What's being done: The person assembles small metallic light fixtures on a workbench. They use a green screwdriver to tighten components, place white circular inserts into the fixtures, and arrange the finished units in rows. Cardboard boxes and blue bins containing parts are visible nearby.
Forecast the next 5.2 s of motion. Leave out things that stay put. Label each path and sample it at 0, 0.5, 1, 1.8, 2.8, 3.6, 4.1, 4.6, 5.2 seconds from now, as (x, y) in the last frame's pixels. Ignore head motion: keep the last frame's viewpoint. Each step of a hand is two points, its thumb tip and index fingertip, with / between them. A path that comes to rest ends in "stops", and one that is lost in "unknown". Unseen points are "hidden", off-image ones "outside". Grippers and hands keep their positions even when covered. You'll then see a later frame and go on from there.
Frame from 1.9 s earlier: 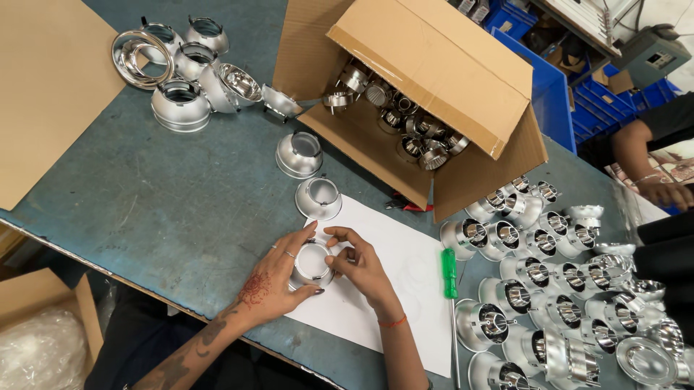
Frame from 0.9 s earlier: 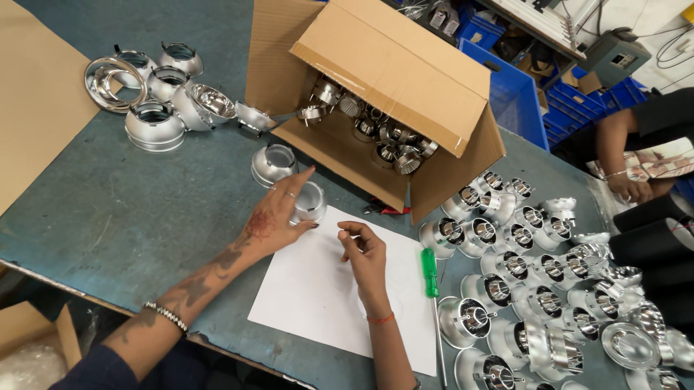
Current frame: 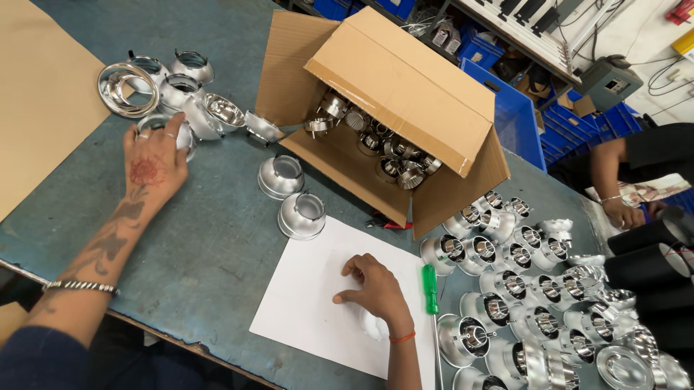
silver dome reflector: (165, 134) (224, 183) (299, 289) (293, 279) (300, 284) stops
translucent white disc insert: hidden hidden (344, 264) (298, 276) (305, 279) stops
left hand: (189, 146)/(184, 107) (231, 205)/(230, 168) (311, 315)/(313, 249) (305, 307)/(299, 234) (306, 313)/(301, 237) (306, 312)/(298, 240) (306, 313)/(299, 241) (306, 314)/(303, 249) (302, 309)/(299, 248)
right hand: (335, 304)/(347, 278) (337, 296)/(349, 281) (349, 261)/(347, 253) (331, 268)/(326, 256) (312, 275)/(313, 262) (314, 275)/(325, 268) (313, 279)/(324, 275) (310, 283)/(316, 262) (314, 273)/(315, 263)

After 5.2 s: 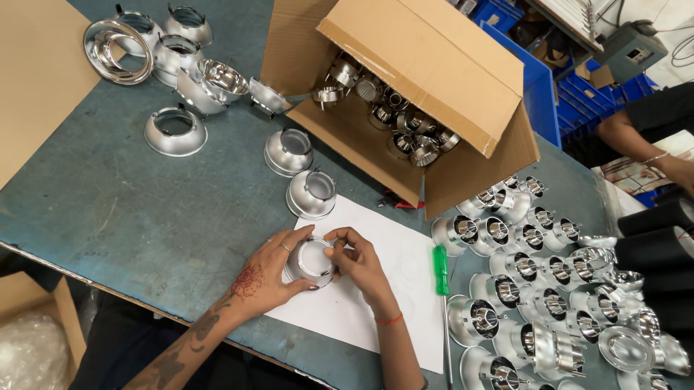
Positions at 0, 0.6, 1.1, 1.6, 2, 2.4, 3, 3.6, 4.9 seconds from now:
silver dome reflector: (311, 263) (311, 262) (312, 261) (310, 261) (257, 217) (239, 166) stops
silver dome reflector: (176, 131) (176, 131) (176, 131) (176, 131) (176, 131) (176, 131) (209, 164) (303, 269) (305, 270)
translucent white disc insert: (316, 258) (315, 257) (316, 256) (313, 255) (254, 211) (241, 158) stops
translucent white disc insert: hidden hidden hidden hidden hidden hidden hidden (354, 233) (309, 264)
left hand: (314, 289)/(311, 227) (314, 288)/(312, 229) (316, 287)/(311, 226) (313, 291)/(314, 222) (256, 241)/(254, 177) (215, 181)/(189, 125) (209, 190)/(189, 175) (310, 280)/(314, 258) (313, 301)/(309, 224)
right hand: (326, 252)/(326, 242) (330, 253)/(326, 244) (313, 253)/(328, 243) (315, 246)/(323, 240) (355, 236)/(360, 232) (365, 270)/(379, 248) (357, 279)/(365, 254) (353, 238)/(367, 241) (330, 241)/(331, 229)

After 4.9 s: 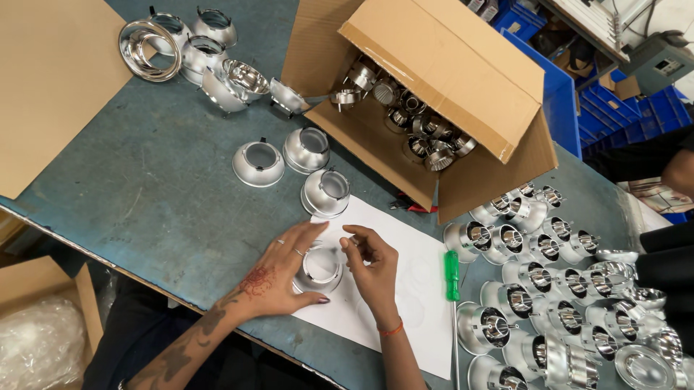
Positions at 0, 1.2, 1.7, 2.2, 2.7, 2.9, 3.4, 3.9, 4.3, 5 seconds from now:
silver dome reflector: (318, 268) (315, 266) (315, 266) (311, 270) (311, 267) (311, 268) (310, 268) (309, 267) (274, 208) (259, 159)
translucent white disc insert: (321, 263) (320, 262) (319, 263) (315, 265) (314, 264) (315, 264) (314, 265) (312, 263) (276, 204) (260, 151)
left hand: (324, 299)/(323, 223) (326, 296)/(317, 216) (326, 296)/(317, 217) (307, 296)/(313, 254) (310, 296)/(312, 263) (312, 296)/(329, 262) (312, 299)/(326, 267) (313, 297)/(316, 262) (277, 235)/(272, 200) (267, 184)/(253, 137)
right hand: (343, 241)/(344, 229) (330, 255)/(333, 252) (326, 257)/(331, 254) (320, 257)/(325, 253) (354, 238)/(349, 239) (355, 237)/(350, 238) (349, 239)/(345, 240) (356, 231)/(352, 232) (365, 224)/(359, 226) (360, 224)/(356, 225)

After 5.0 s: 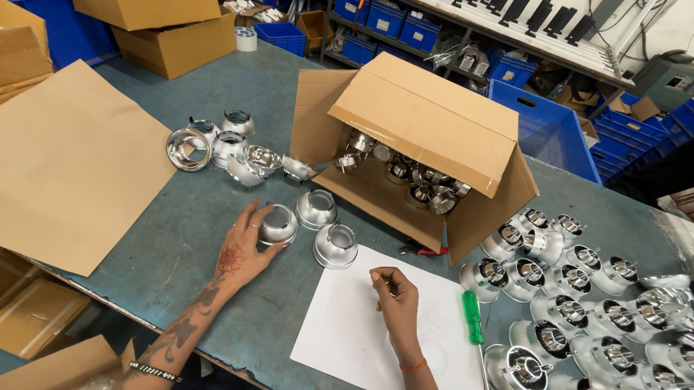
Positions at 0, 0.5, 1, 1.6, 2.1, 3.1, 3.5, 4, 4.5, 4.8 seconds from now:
silver dome reflector: (245, 171) (245, 171) (239, 192) (330, 326) (332, 319) (328, 315) (321, 313) stops
left hand: (285, 246)/(270, 206) (252, 188)/(245, 151) (233, 182)/(228, 187) (327, 297)/(324, 282) (334, 337)/(343, 295) (340, 332)/(341, 289) (337, 336)/(330, 279) (330, 334)/(324, 270) (328, 342)/(320, 273) (329, 344)/(319, 272)
right hand: (374, 274)/(371, 276) (370, 277)/(371, 277) (372, 276)/(374, 274) (390, 276)/(393, 271) (410, 309)/(422, 287) (391, 307)/(399, 275) (370, 292)/(365, 272) (360, 298)/(364, 268) (359, 295)/(357, 281) (357, 298)/(353, 283)

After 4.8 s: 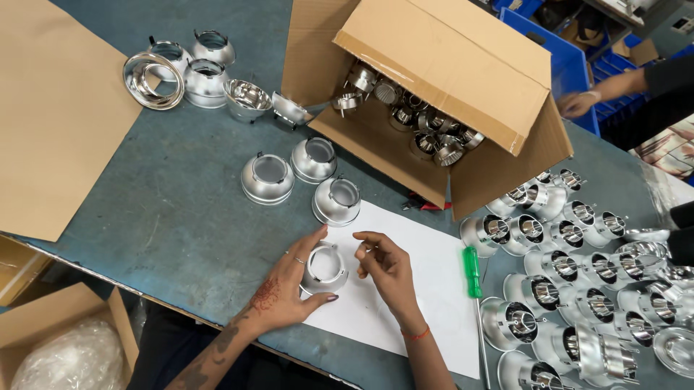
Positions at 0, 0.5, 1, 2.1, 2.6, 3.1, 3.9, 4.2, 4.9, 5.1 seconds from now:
silver dome reflector: (322, 270) (329, 270) (331, 273) (331, 267) (331, 240) (336, 249) (327, 274) stops
translucent white disc insert: hidden (353, 247) (350, 245) (333, 263) (336, 253) (339, 245) (330, 271) stops
left hand: (331, 299)/(321, 228) (332, 294)/(334, 227) (334, 302)/(329, 226) (338, 299)/(326, 223) (331, 245)/(336, 212) (330, 262)/(335, 222) (326, 299)/(327, 270) (321, 301)/(326, 270) (322, 296)/(320, 269) (329, 306)/(327, 248)

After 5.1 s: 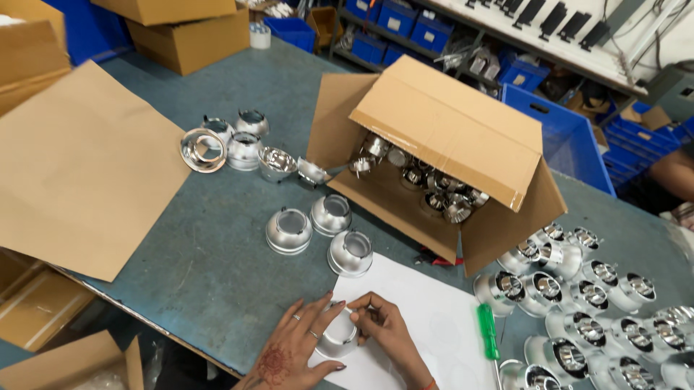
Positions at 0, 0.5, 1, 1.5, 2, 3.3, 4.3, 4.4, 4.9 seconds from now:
silver dome reflector: (337, 331) (275, 289) (245, 243) (238, 250) stops
shiny faceted silver reflector: (276, 164) (276, 164) (276, 164) (279, 162) (268, 208) (351, 355) (349, 361) stops
translucent white disc insert: (340, 326) (273, 283) (245, 237) (238, 243) stops
translucent white disc insert: hidden hidden hidden hidden hidden (440, 382) (429, 375) (418, 373) (354, 357)
left hand: (340, 368)/(340, 303) (285, 315)/(268, 254) (259, 257)/(243, 208) (280, 186)/(278, 149) (254, 222)/(253, 220) (347, 389)/(355, 319) outside/(355, 327) outside/(355, 328) outside/(351, 315)
right hand: (351, 315)/(348, 312) (350, 313)/(347, 311) (349, 313)/(346, 312) (349, 313)/(345, 310) (490, 308)/(485, 299) (433, 388)/(434, 369) (436, 357)/(430, 352) (427, 356)/(420, 354) (374, 349)/(376, 345)

